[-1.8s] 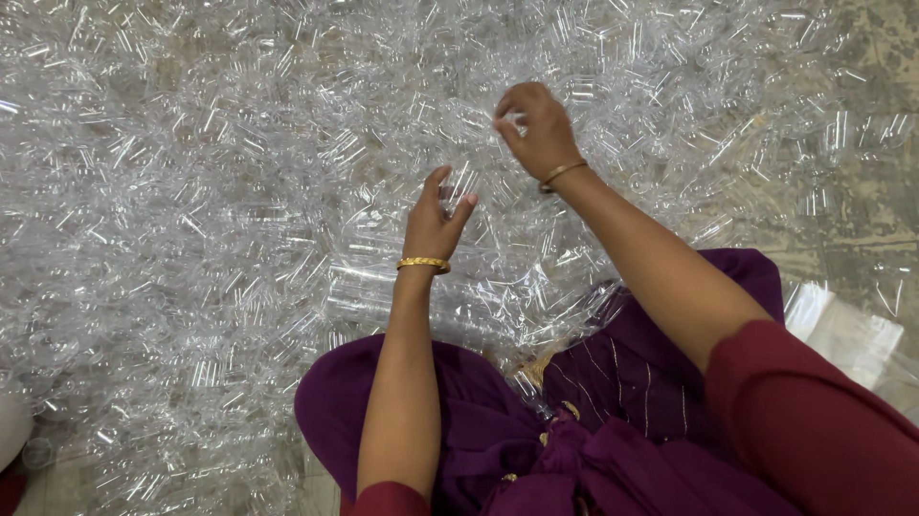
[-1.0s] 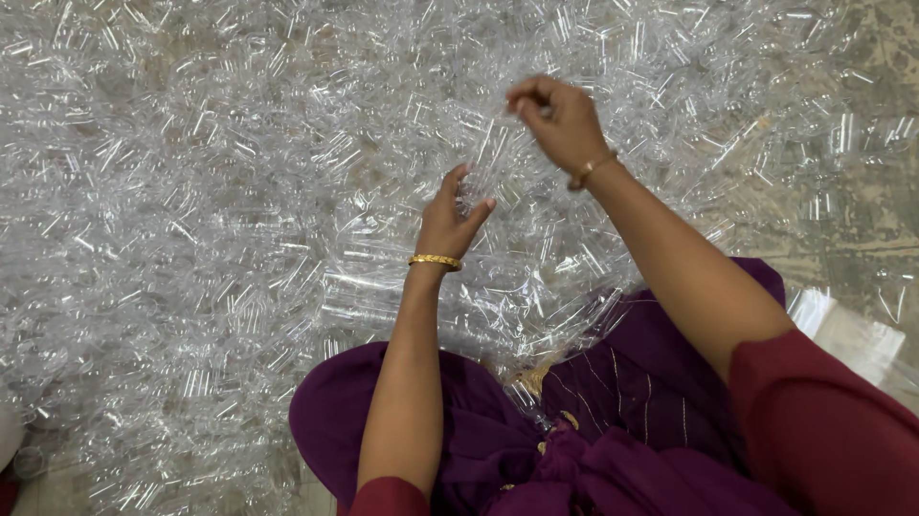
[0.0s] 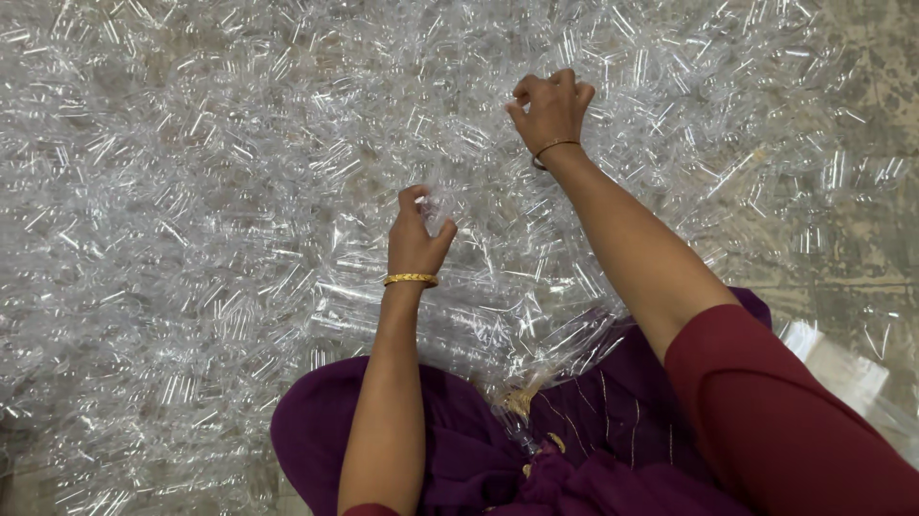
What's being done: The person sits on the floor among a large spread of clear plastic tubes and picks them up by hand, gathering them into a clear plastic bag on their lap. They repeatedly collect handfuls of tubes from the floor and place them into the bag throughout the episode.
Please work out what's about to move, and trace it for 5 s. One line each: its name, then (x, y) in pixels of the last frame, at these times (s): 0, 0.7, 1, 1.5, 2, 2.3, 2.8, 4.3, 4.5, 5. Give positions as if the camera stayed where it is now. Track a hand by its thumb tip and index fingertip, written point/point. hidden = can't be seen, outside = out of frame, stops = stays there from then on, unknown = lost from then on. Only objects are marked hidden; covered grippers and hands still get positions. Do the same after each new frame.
stack of clear plastic tubes: (442, 183) (475, 174) (464, 183) (452, 185) (448, 176) (445, 177) (436, 152) (511, 145) (514, 140) (532, 156)
left hand: (450, 221)/(422, 190) (465, 222)/(443, 184) (446, 231)/(428, 194) (437, 235)/(417, 198) (430, 235)/(408, 198) (421, 237)/(402, 199) (414, 230)/(388, 194) (477, 257)/(459, 201) (477, 257)/(462, 201) (477, 267)/(470, 208)
right hand: (504, 106)/(515, 95) (524, 145)/(515, 134) (552, 141)/(550, 129) (532, 148)/(516, 124) (491, 165)/(512, 155) (530, 153)/(542, 124) (491, 142)/(473, 133) (496, 280)/(485, 238) (500, 274)/(493, 243) (538, 236)/(556, 183)

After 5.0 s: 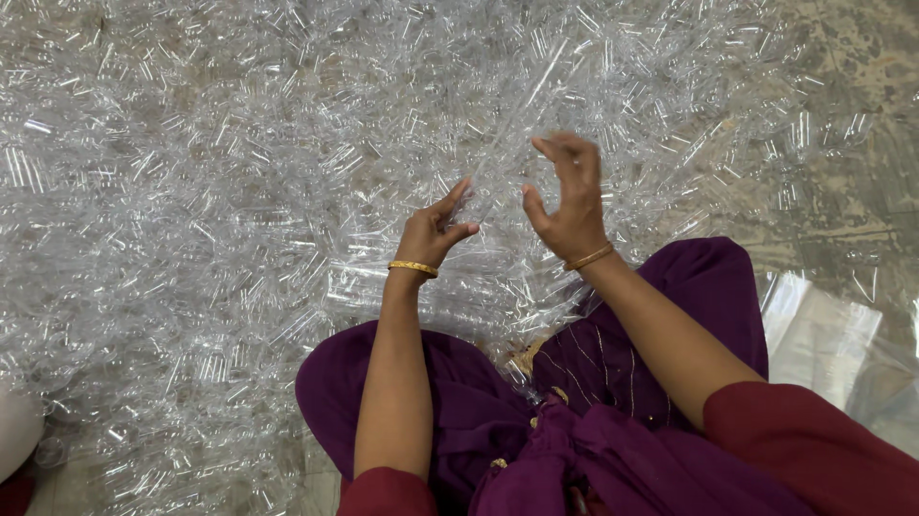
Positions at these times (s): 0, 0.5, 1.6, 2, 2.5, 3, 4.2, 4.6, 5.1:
stack of clear plastic tubes: (517, 126) (537, 127) (658, 251) (492, 244) hidden hidden hidden hidden hidden
clear plastic bag: (459, 294) (459, 294) (459, 279) (470, 271) (459, 262) (466, 268) (467, 276) stops
stack of clear plastic tubes: hidden hidden hidden hidden hidden hidden (466, 177) (505, 185) (464, 182)
left hand: (478, 231)/(467, 180) (489, 235)/(478, 184) (542, 216)/(572, 197) (610, 234)/(619, 189) (618, 237)/(623, 204) (499, 222)/(487, 226) (485, 192)/(463, 149) (513, 213)/(499, 159) (467, 201)/(450, 159)
right hand: (527, 187)/(536, 135) (610, 115)/(628, 57) (745, 262)/(744, 225) (592, 272)/(601, 229) (534, 253)/(515, 226) (598, 189)/(582, 183) (566, 184)/(567, 179) (529, 165)/(525, 163) (543, 198)/(537, 177)

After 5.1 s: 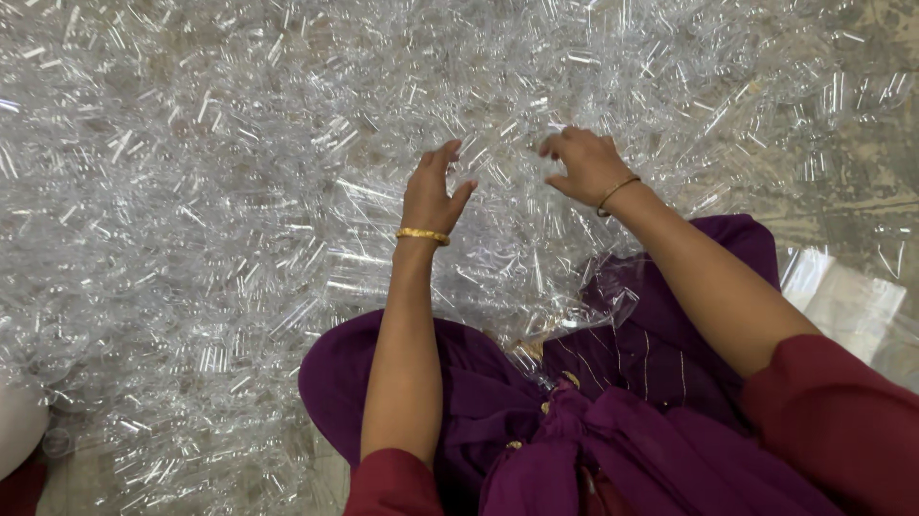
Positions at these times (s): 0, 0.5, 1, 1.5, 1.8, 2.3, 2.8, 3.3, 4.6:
stack of clear plastic tubes: (471, 163) (493, 151) (499, 145) (504, 145) (493, 141) (486, 147) (492, 143) (509, 147) (497, 129)
left hand: (474, 184)/(457, 139) (490, 190)/(473, 146) (483, 193)/(471, 151) (488, 194)/(477, 149) (478, 186)/(464, 143) (468, 188)/(457, 146) (467, 189)/(459, 140) (473, 194)/(477, 137) (449, 184)/(450, 133)
right hand: (554, 178)/(548, 156) (545, 134)/(538, 124) (561, 108)/(550, 106) (533, 107)/(525, 113) (547, 129)/(538, 126) (551, 155)/(549, 152) (538, 127)/(532, 122) (562, 112)/(551, 108) (584, 98)/(581, 96)

